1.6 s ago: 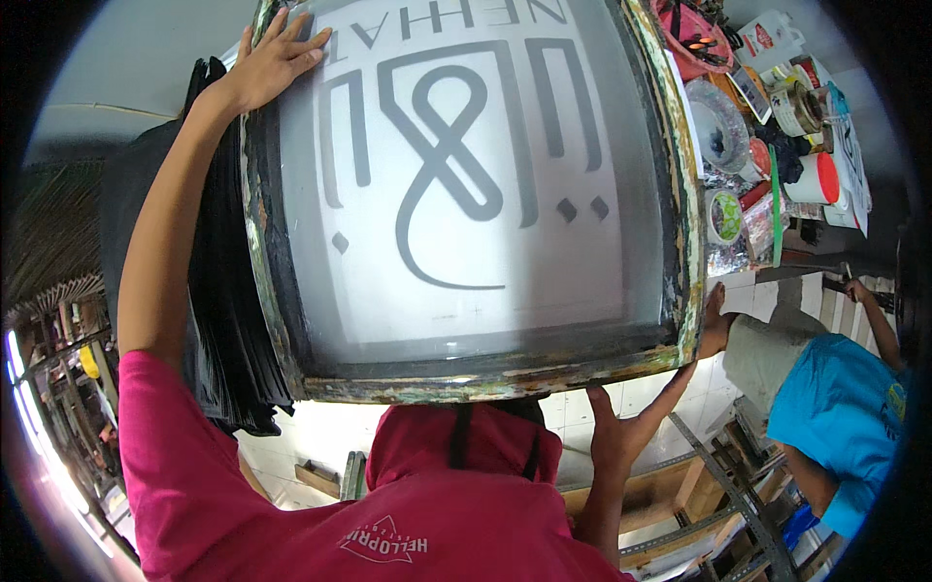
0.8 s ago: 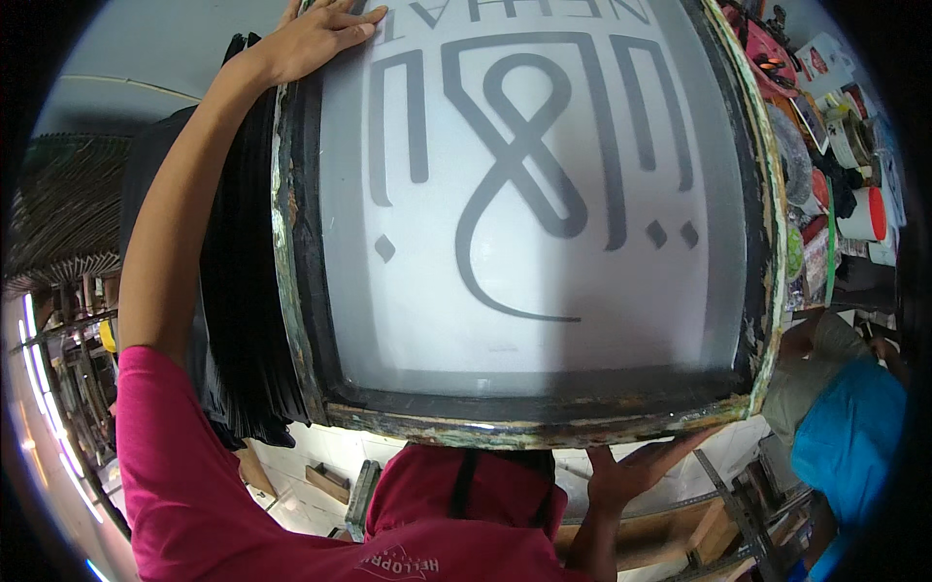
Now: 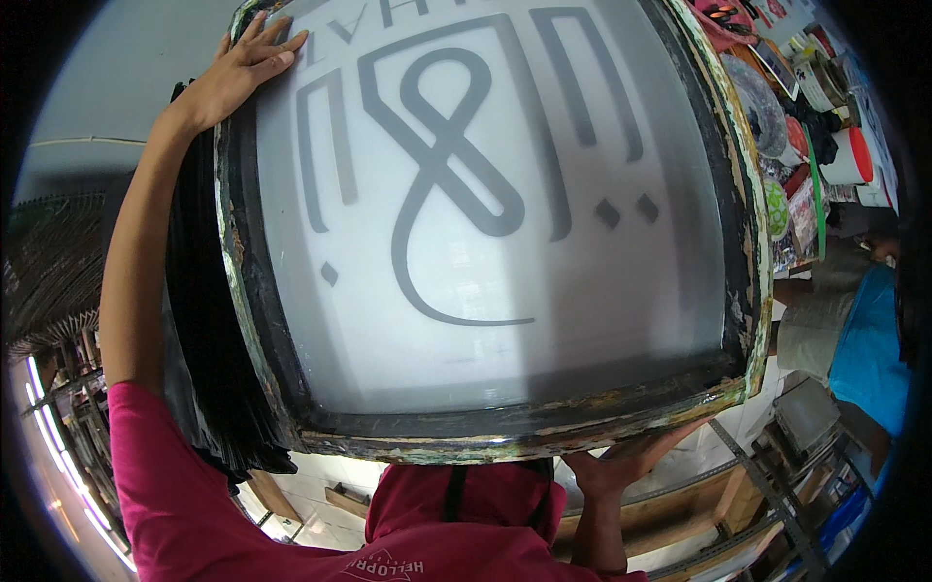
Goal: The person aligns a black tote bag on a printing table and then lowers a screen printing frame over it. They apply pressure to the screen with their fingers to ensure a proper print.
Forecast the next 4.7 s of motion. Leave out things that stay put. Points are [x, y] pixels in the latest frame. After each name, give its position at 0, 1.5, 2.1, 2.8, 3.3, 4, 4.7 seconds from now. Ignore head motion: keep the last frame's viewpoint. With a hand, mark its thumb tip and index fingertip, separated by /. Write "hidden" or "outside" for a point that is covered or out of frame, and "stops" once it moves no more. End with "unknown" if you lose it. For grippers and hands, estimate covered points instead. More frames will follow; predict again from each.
right hand: [546, 442]/[688, 416] [615, 461]/[732, 416] [489, 457]/[530, 348] [571, 453]/[746, 414] [552, 446]/[715, 431] [558, 446]/[719, 420] [489, 454]/[534, 334]

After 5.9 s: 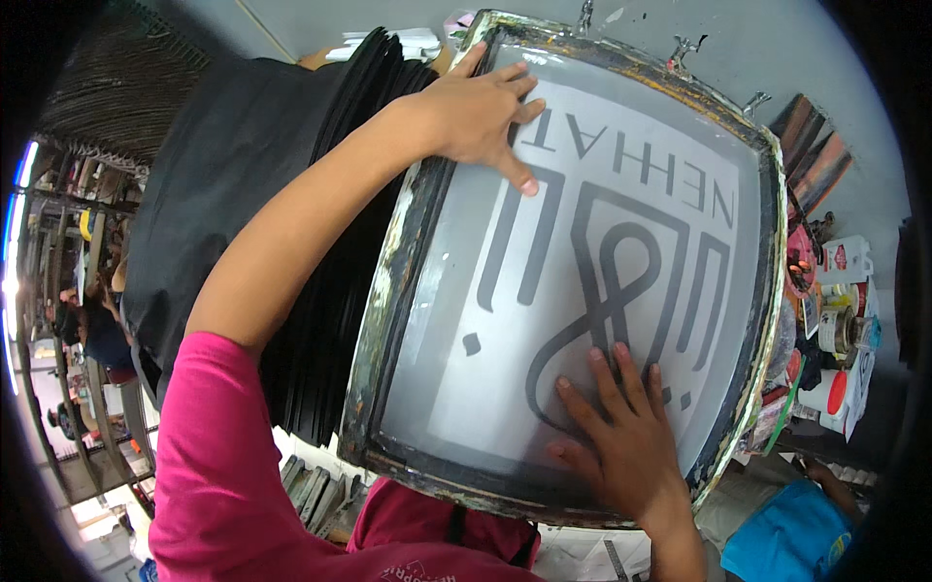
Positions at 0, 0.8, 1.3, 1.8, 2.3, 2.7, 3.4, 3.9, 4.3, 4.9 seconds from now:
wooden screen printing frame with mesh: [597, 255] [615, 229] [623, 228] [622, 232] [622, 254] [630, 265] [613, 254] [608, 262] [605, 283] [603, 289]
right hand: [551, 452]/[569, 390] [591, 318]/[587, 260] [659, 272]/[666, 210] [673, 276]/[681, 208] [662, 269]/[676, 202] [658, 259]/[674, 197] [653, 270]/[671, 198] [587, 356]/[646, 267] [559, 404]/[615, 314] unknown

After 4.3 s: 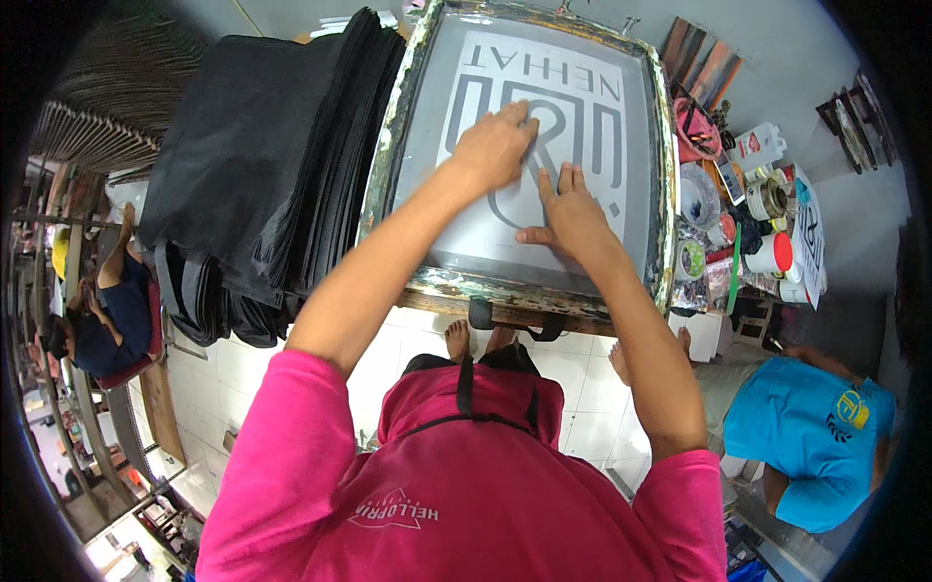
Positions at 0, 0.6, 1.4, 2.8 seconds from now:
wooden screen printing frame with mesh: [533, 140] [532, 143] [532, 148] outside
left hand: [521, 159]/[538, 124] [492, 333]/[478, 308] [506, 334]/[477, 303] [504, 340]/[475, 309]

